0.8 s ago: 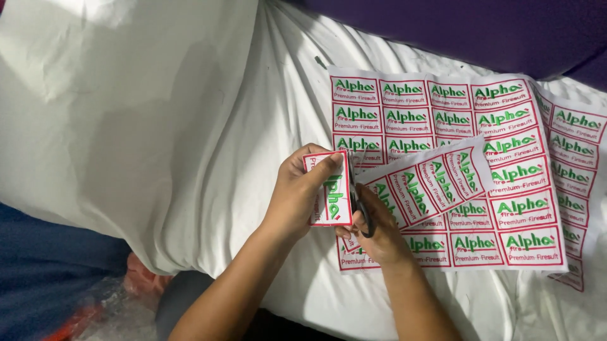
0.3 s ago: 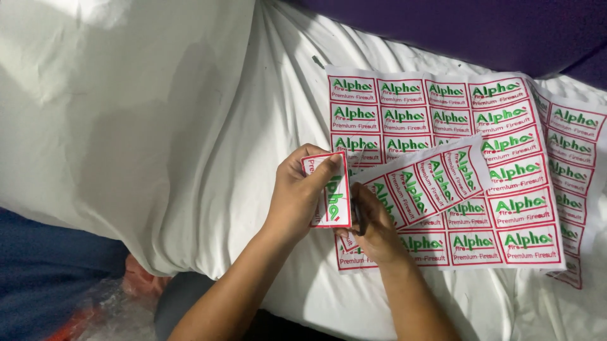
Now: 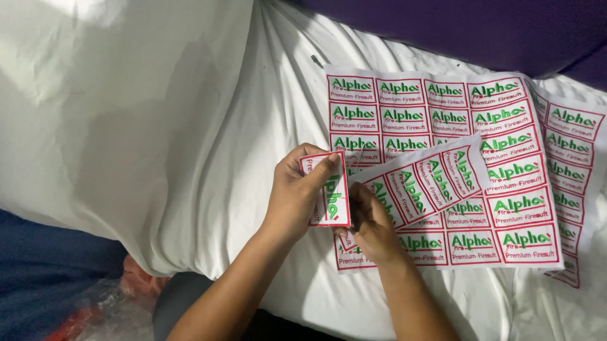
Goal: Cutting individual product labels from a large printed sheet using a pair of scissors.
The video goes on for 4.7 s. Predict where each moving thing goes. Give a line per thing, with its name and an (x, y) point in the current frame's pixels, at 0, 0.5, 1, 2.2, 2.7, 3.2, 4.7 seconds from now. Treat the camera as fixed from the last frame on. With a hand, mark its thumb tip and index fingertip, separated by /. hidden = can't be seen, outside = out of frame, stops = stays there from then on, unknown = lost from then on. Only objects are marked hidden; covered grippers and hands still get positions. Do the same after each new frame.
single red-bordered Alpha label: (326, 189) (332, 166) (381, 156) (310, 135) (313, 137) (337, 149) (289, 133)
black-handled scissors: (352, 199) (394, 178) (413, 182) (352, 193) (353, 192) (390, 174) (355, 176)
left hand: (341, 161)/(336, 170) (350, 164)/(349, 150) (357, 184)/(371, 164) (329, 149)/(321, 140) (332, 151)/(325, 143) (342, 160)/(344, 163) (300, 137)/(293, 135)
right hand: (343, 213)/(341, 205) (377, 185)/(383, 190) (389, 191)/(401, 187) (354, 217)/(346, 211) (350, 214)/(348, 212) (369, 188)/(385, 187) (363, 188)/(345, 193)

